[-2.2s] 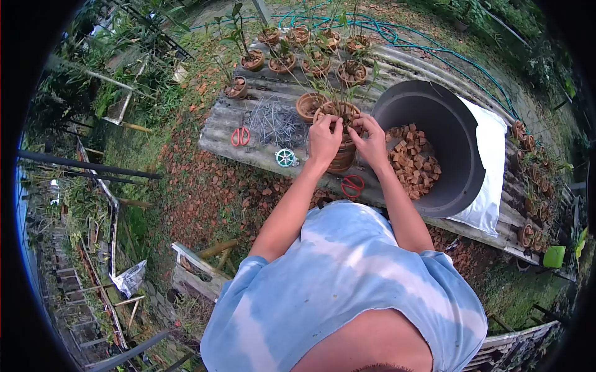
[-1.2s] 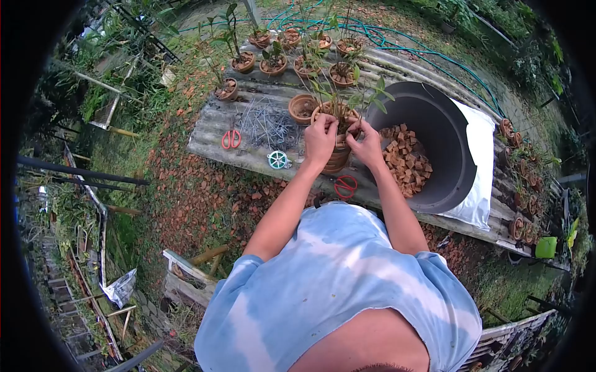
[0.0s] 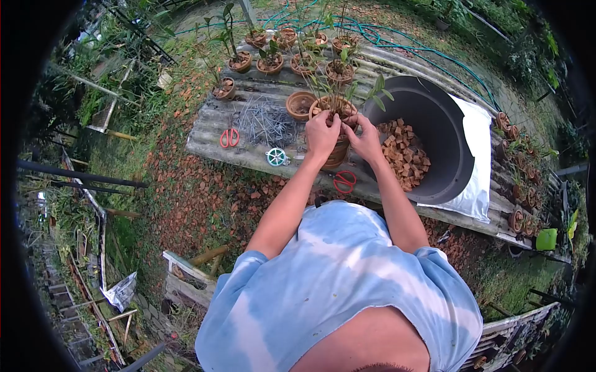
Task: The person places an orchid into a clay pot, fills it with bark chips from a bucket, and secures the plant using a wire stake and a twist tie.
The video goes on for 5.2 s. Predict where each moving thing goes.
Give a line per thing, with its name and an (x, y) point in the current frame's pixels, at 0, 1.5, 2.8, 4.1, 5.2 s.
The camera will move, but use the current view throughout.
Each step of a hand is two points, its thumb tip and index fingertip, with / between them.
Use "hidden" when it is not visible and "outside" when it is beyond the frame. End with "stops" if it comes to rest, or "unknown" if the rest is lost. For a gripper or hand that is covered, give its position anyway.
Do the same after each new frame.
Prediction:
green and white twist tie spool: (276, 157) (276, 157) (243, 161) (191, 177) (184, 183)
left hand: (337, 115)/(333, 114) (302, 181)/(299, 179) (236, 166)/(236, 162) (185, 179)/(182, 166) (178, 179)/(182, 167)
right hand: (345, 128)/(349, 122) (307, 185)/(312, 184) (245, 165)/(255, 160) (192, 147)/(197, 147) (167, 148)/(171, 147)

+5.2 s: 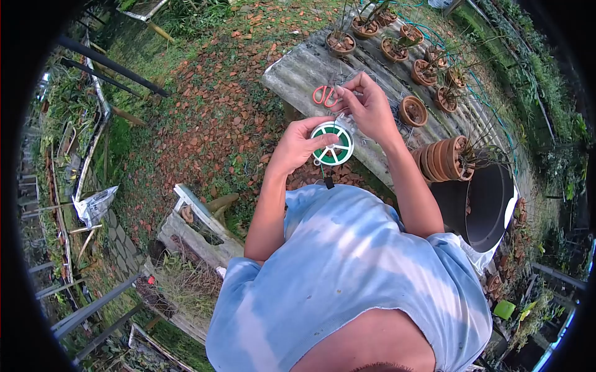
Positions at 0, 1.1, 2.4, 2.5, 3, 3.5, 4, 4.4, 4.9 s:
green and white twist tie spool: (332, 143) (301, 147) (281, 134) (280, 134) (290, 136) (324, 150) (365, 151) (376, 148) (370, 146)
short piece of green twist tie: hidden hidden hidden hidden hidden (344, 148) (391, 179) (408, 197) (426, 182)
left hand: (337, 137)/(338, 122) (309, 137)/(309, 125) (297, 142)/(290, 123) (298, 143)/(292, 124) (304, 147)/(302, 130) (333, 159)/(331, 140) (365, 156)/(367, 138) (380, 154)/(383, 136) (422, 183)/(423, 178)
right hand: (339, 88)/(344, 91) (335, 121)/(328, 111) (308, 117)/(307, 114) (309, 115)/(307, 110) (306, 119)/(302, 124) (350, 141)/(343, 144) (392, 179)/(388, 181) (410, 195)/(406, 195) (428, 189)/(425, 184)

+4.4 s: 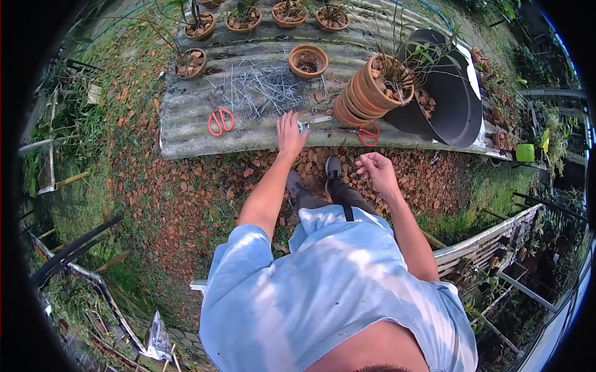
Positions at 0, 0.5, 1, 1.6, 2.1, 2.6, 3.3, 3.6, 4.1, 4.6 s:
short piece of green twist tie: (361, 159) (367, 141) (421, 131) (419, 105) (420, 95) (413, 86) (411, 82) (408, 78) (410, 78) (405, 77)
left hand: (307, 130)/(296, 113) (364, 145)/(362, 137) (416, 136)/(411, 128) (411, 106)/(402, 96) (410, 86)/(394, 72) (400, 81)/(392, 76) (392, 81)/(386, 74) stops
right hand: (363, 157)/(358, 158) (374, 149)/(367, 144) (429, 131)/(422, 128) (425, 108)/(419, 105) (423, 102)/(418, 101) (418, 91)/(415, 87) (419, 81)/(416, 77) (415, 83)/(412, 76) (420, 81)/(417, 75) (416, 82)/(416, 81)

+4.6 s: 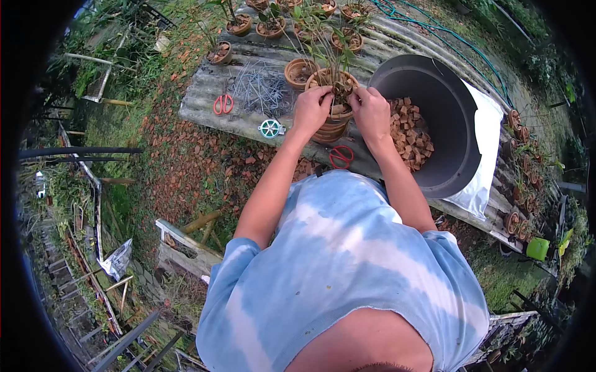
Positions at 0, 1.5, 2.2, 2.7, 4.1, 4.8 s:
right hand: (354, 96)/(357, 96) (350, 93)/(346, 87) stops

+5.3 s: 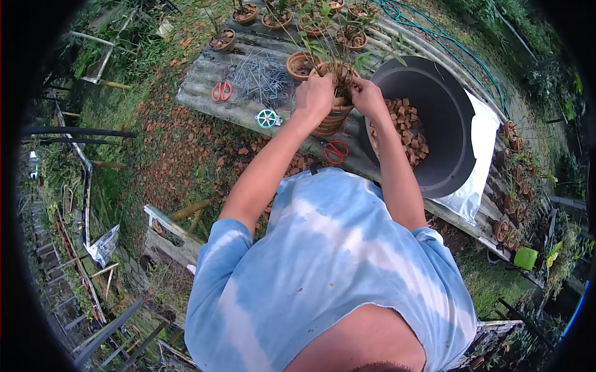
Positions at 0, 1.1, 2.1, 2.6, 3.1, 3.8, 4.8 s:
short piece of green twist tie: (343, 80) (346, 88) (348, 88) (344, 88) (347, 87) (346, 88) (343, 93)
left hand: (331, 85)/(329, 81) (338, 92)/(340, 86) (342, 90)/(342, 87) (341, 90)/(341, 87) (344, 90)/(341, 88) (339, 94)/(336, 91) (340, 96)/(337, 92)
right hand: (351, 88)/(347, 82) (348, 94)/(347, 88) (349, 88)/(346, 90) (348, 86)/(343, 89) (349, 87)/(351, 92) (353, 87)/(356, 96) (346, 90)/(340, 98)

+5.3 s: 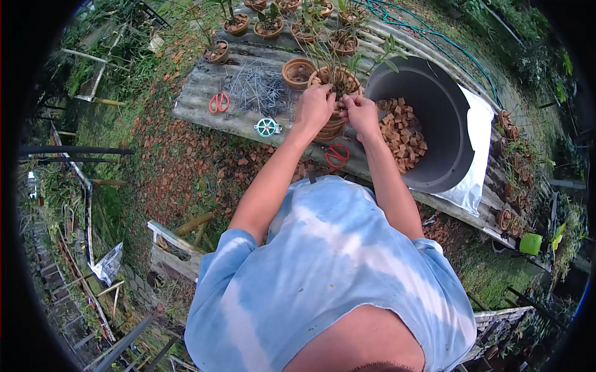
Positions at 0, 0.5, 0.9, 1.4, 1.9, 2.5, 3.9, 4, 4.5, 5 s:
right hand: (344, 96)/(339, 101) (343, 96)/(340, 103) (343, 96)/(339, 103) (343, 96)/(340, 103) (343, 96)/(340, 103) (342, 97)/(340, 101) (345, 88)/(343, 89) (345, 90)/(342, 90) stops

